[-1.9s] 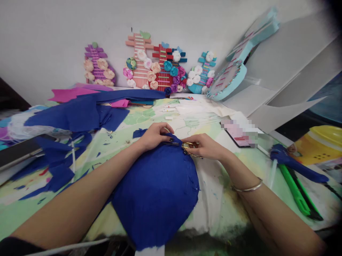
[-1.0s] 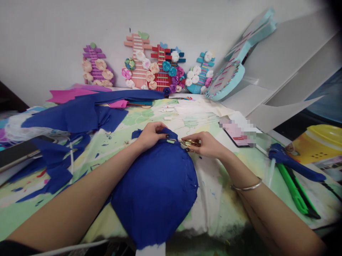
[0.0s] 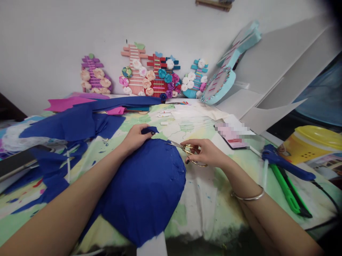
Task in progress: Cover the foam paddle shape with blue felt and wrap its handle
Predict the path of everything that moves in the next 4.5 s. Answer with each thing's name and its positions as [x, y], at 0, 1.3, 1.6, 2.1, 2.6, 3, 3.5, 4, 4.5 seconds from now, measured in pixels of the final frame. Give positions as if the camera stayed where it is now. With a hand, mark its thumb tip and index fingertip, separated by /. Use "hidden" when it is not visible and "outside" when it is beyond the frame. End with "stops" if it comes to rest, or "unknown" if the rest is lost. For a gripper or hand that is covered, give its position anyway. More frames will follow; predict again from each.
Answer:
foam paddle covered in blue felt: [144, 191] [144, 192] [144, 192] [143, 188] [143, 189] [143, 188] [142, 190] [157, 194] [161, 200]
gold-handled scissors: [185, 148] [185, 150] [187, 146] [189, 148] [189, 146] [190, 146] [196, 143] [189, 144] [195, 150]
left hand: [154, 134]/[156, 132] [156, 136]/[157, 135] [156, 136]/[157, 136] [160, 145]/[163, 137] [165, 148]/[166, 152] [161, 146]/[162, 146] [142, 151]/[140, 145] [162, 140]/[162, 142] [170, 146]/[169, 147]
right hand: [185, 159]/[180, 148] [186, 157]/[181, 146] [188, 152]/[185, 143] [191, 154]/[189, 152] [191, 152]/[189, 150] [189, 152]/[191, 151] [187, 144]/[193, 149] [184, 152]/[185, 147] [197, 158]/[191, 152]

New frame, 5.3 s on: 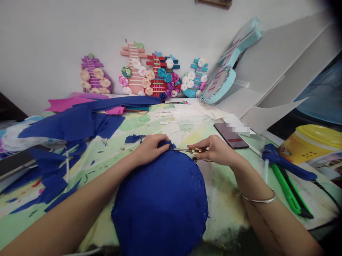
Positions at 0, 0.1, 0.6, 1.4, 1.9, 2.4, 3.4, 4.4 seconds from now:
left hand: [169, 146]/[169, 148] [169, 146]/[169, 148] [170, 146]/[168, 148] [172, 147]/[171, 149] [172, 145]/[170, 147] [174, 146]/[172, 148] [175, 147]/[174, 149] [165, 154]/[163, 156]

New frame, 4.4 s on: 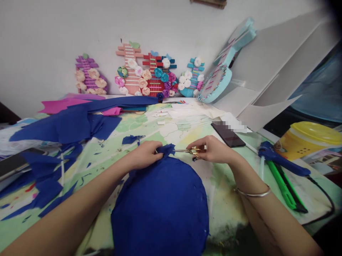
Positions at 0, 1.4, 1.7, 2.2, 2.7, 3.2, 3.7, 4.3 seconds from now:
foam paddle covered in blue felt: [161, 208] [169, 211] [169, 211] [169, 211] stops
gold-handled scissors: [191, 151] [190, 153] [190, 153] [190, 154] [187, 156] [194, 154] [190, 155] [186, 157]
left hand: [163, 154]/[161, 156] [177, 155]/[177, 154] [176, 152]/[177, 153] [177, 149]/[177, 151] [178, 150]/[177, 153] [169, 166]/[169, 153] [168, 155]/[163, 157] [166, 153]/[162, 155]
right hand: [195, 158]/[186, 151] [195, 156]/[184, 152] [196, 157]/[185, 152] [194, 161]/[184, 153] [192, 162]/[182, 155] [194, 160]/[191, 162] [196, 161]/[187, 157] [190, 164]/[181, 158]

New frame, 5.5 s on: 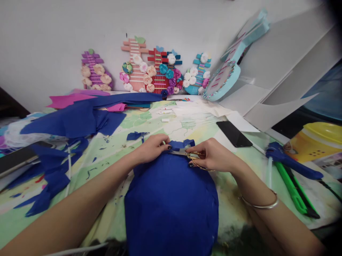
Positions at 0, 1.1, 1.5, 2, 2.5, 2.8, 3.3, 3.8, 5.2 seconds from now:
foam paddle covered in blue felt: [172, 206] [173, 206] [174, 206] [175, 207] [175, 205] [177, 205] [178, 206] [179, 207] [179, 209]
gold-handled scissors: [189, 154] [191, 152] [192, 152] [196, 149] [195, 149] [195, 148] [193, 148] [194, 148] [193, 153]
left hand: [169, 146]/[168, 148] [170, 143]/[168, 146] [172, 142]/[171, 145] [174, 154]/[170, 149] [170, 147]/[170, 150] [174, 143]/[171, 148] [177, 145]/[177, 149] [179, 146]/[178, 150] [169, 154]/[170, 155]
right hand: [191, 164]/[185, 154] [193, 162]/[186, 151] [193, 161]/[186, 150] [197, 158]/[191, 150] [200, 155]/[190, 146] [199, 153]/[189, 145] [199, 152]/[189, 145] [199, 154]/[189, 145] [199, 157]/[189, 151]

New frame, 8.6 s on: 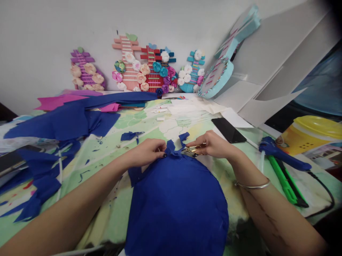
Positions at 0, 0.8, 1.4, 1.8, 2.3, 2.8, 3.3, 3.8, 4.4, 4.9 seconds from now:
foam paddle covered in blue felt: [178, 208] [177, 206] [177, 205] [177, 205] [178, 204] [178, 203] [178, 202] [178, 201] [178, 200] [176, 196]
left hand: [166, 154]/[164, 155] [165, 150]/[164, 152] [165, 149]/[165, 151] [165, 147]/[165, 150] [165, 147]/[166, 150] [165, 144]/[166, 147] [165, 144]/[166, 146] [166, 144]/[166, 145] [167, 149]/[166, 146] [162, 143]/[161, 144]

